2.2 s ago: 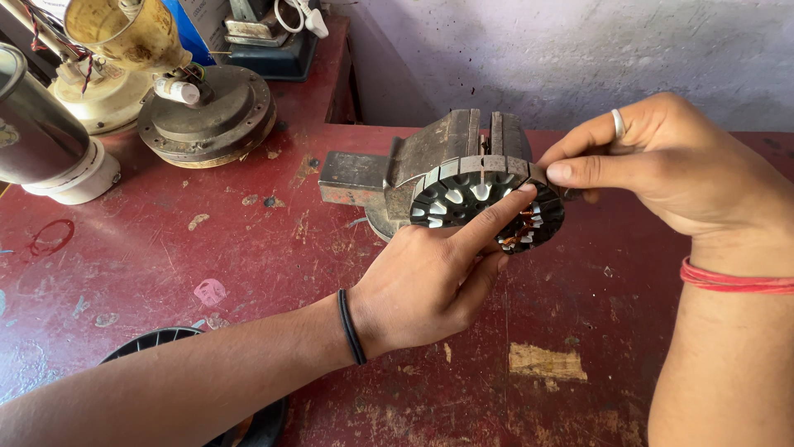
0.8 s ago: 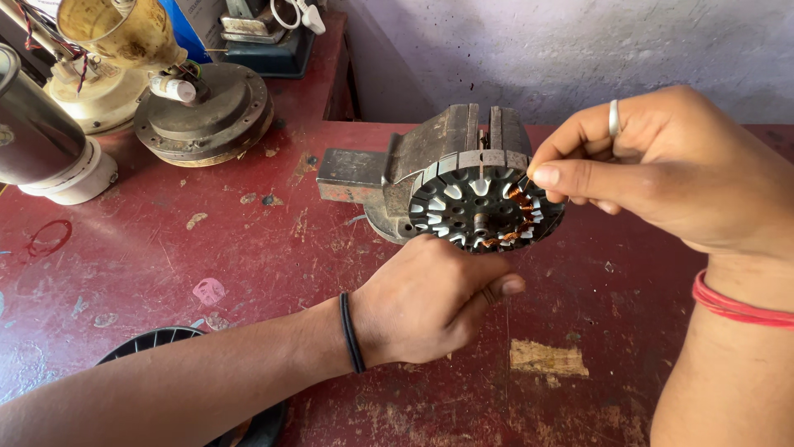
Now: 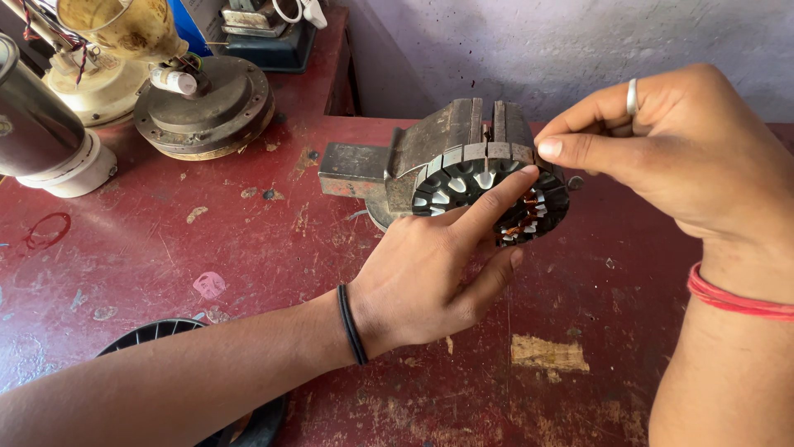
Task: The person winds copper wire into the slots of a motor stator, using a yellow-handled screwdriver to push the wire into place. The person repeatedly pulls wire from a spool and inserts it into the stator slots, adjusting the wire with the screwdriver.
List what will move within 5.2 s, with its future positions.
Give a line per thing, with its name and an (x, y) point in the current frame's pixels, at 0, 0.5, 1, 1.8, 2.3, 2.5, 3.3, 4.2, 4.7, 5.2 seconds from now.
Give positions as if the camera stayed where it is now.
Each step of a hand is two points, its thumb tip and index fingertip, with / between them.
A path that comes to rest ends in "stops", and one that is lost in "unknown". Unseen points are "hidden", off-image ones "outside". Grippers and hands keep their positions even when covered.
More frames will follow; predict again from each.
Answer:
thin copper wire strand: (536, 151) (532, 145) (541, 166) (550, 156) (533, 151) (538, 147) (526, 225) (521, 200) (529, 188) (506, 247)
left hand: (509, 261)/(528, 158) (503, 265)/(537, 171) (503, 263)/(527, 183) (505, 316)/(549, 220) (507, 299)/(542, 213) (507, 296)/(542, 216) (498, 283)/(527, 241) (493, 283)/(521, 212) (495, 266)/(502, 214) (500, 255)/(495, 257)
right hand: (554, 150)/(545, 137) (551, 142)/(540, 136) (562, 167)/(548, 160) (569, 155)/(550, 148) (552, 151)/(534, 144) (559, 145)/(542, 138) (529, 195)/(524, 149) (537, 204)/(535, 160) (550, 187)/(526, 165) (573, 142)/(534, 155)

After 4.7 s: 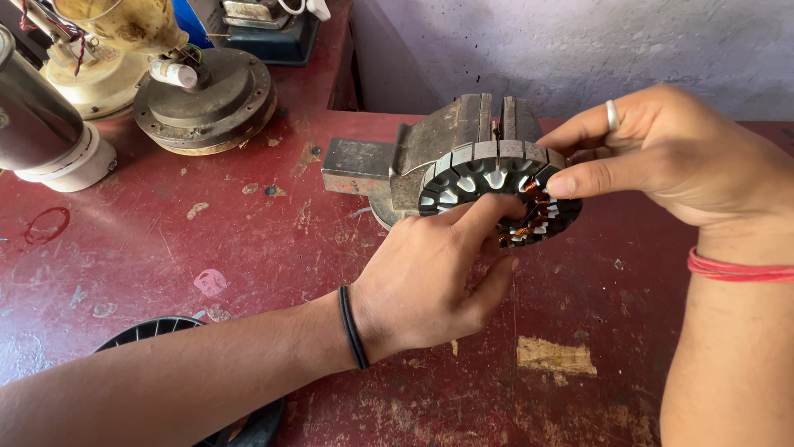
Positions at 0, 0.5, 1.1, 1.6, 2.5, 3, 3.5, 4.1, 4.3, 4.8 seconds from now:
thin copper wire strand: (541, 186) (517, 246) (522, 259) (528, 263) (527, 290) (527, 278) (512, 269) (490, 304) (489, 303) (491, 296)
left hand: (506, 266)/(514, 212) (512, 255)/(506, 257) (512, 279)/(549, 220) (518, 351)/(559, 214) (514, 340)/(543, 343) (480, 370)/(507, 388) (459, 371)/(474, 378) (470, 361)/(462, 360) (466, 349)/(451, 348) (468, 338)/(449, 338)
right hand: (563, 185)/(537, 162) (589, 139)/(546, 153) (600, 145)/(550, 158) (601, 144)/(552, 161) (553, 217)/(529, 184) (549, 215)/(525, 169) (535, 201)/(536, 171) (533, 215)/(550, 186) (541, 218)/(540, 163) (543, 205)/(547, 165)

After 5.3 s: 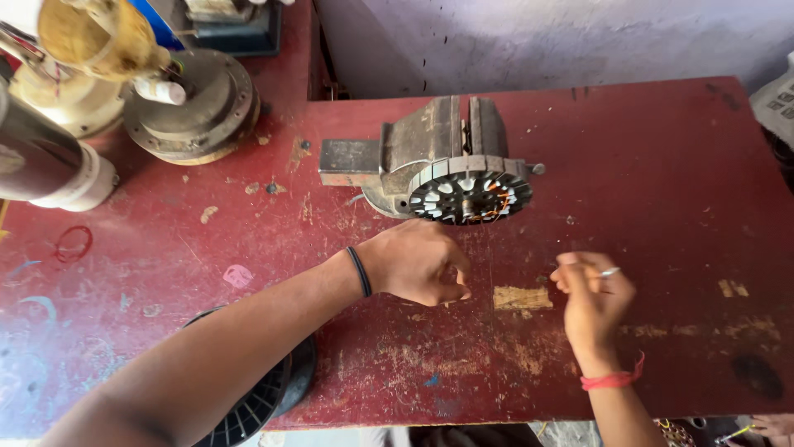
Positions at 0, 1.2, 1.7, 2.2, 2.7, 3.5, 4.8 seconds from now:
black spool of copper wire: (242, 375) (245, 342) (381, 332) (292, 236) (339, 234) (257, 253) (310, 329)
thin copper wire strand: (484, 255) (477, 282) (476, 302) (474, 323) (501, 287) (458, 283) hidden
left hand: (463, 293)/(457, 289) (291, 376)/(225, 255) (311, 384)/(334, 223) (194, 240)/(254, 203) (229, 251)/(317, 229) (125, 265)/(206, 208) (355, 339)/(270, 249)
right hand: (559, 252)/(556, 246) (495, 312)/(483, 307) (428, 387)/(417, 273) (479, 334)/(478, 328) (376, 345)/(392, 251) (471, 286)/(461, 293) (563, 275)/(574, 243)

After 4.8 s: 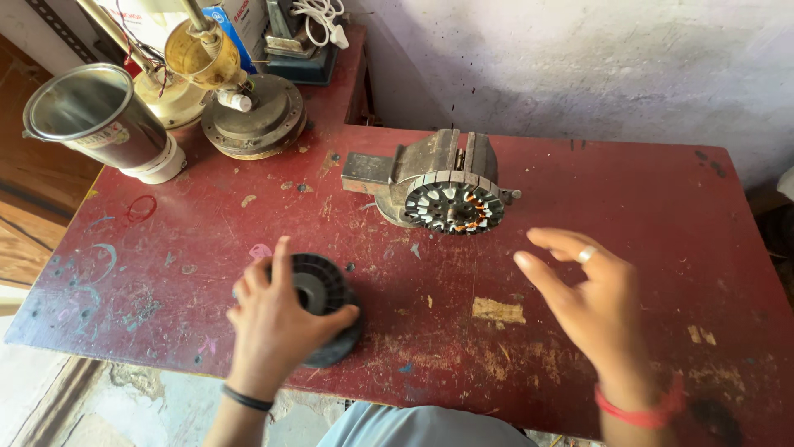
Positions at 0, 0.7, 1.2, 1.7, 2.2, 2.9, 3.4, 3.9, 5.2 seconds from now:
thin copper wire strand: hidden (456, 237) (492, 198) (492, 185) (500, 179) (502, 165) (503, 180) (483, 200) (455, 228)
left hand: (349, 316)/(279, 236) (417, 202)/(442, 150) (474, 207)/(485, 202) (493, 204)/(487, 164) (487, 206)/(491, 166) (480, 207)/(503, 174) (481, 200)/(485, 173) (455, 197)/(483, 170) (442, 195)/(461, 178)
right hand: (525, 262)/(536, 236) (457, 237)/(460, 232) (498, 195)/(497, 193) (498, 182)/(499, 182) (508, 176)/(512, 174) (508, 161)/(510, 165) (510, 179)/(512, 181) (488, 204)/(487, 196) (460, 232)/(460, 227)

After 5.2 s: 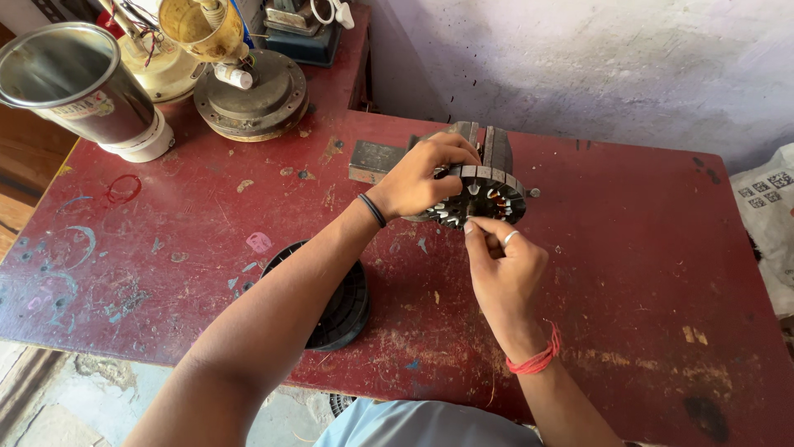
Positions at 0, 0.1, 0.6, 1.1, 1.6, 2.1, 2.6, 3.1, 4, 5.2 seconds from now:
thin copper wire strand: (468, 221) (468, 227) (452, 270) (481, 300) (476, 207) (483, 217) (534, 238) (539, 180) (535, 197) (517, 155)
left hand: (455, 186)/(473, 170) (456, 190)/(473, 170) (477, 204)/(479, 172) (480, 202)/(481, 177) (481, 198)/(476, 178) (483, 203)/(480, 179) (485, 204)/(483, 179) (482, 198)/(501, 149) (490, 201)/(516, 166) (486, 203)/(513, 169)
right hand: (472, 225)/(471, 220) (471, 233)/(470, 229) (454, 277)/(452, 276) (485, 309)/(484, 299) (470, 210)/(487, 204) (484, 218)/(483, 218) (537, 239)/(533, 243) (540, 180)/(537, 180) (543, 193)/(541, 192) (518, 155)/(519, 155)

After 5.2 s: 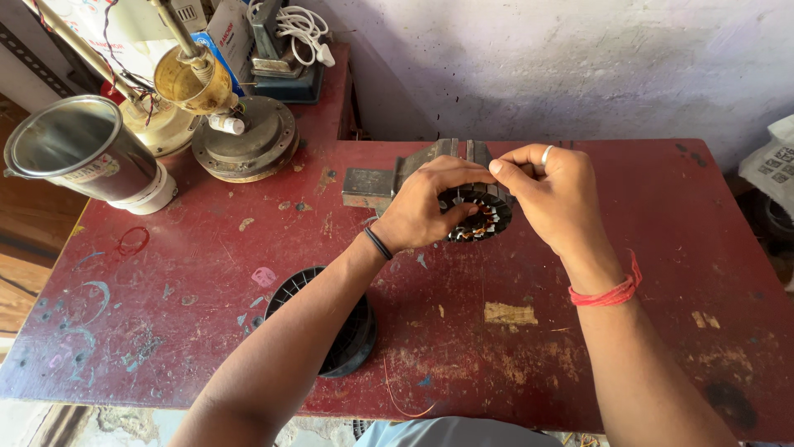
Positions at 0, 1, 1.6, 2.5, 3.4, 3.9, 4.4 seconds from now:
thin copper wire strand: (491, 168) (462, 198) (463, 192) (453, 235) (448, 280) (366, 380) (366, 380)
left hand: (474, 215)/(495, 180) (436, 201)/(478, 172) (438, 205)/(479, 173) (436, 201)/(460, 186) (464, 213)/(476, 175) (437, 195)/(467, 163) (443, 197)/(467, 165)
right hand: (497, 166)/(499, 166) (469, 202)/(471, 196) (470, 198)/(471, 187) (457, 237)/(456, 235) (454, 285)/(453, 283) (482, 214)/(522, 151) (484, 209)/(511, 167)

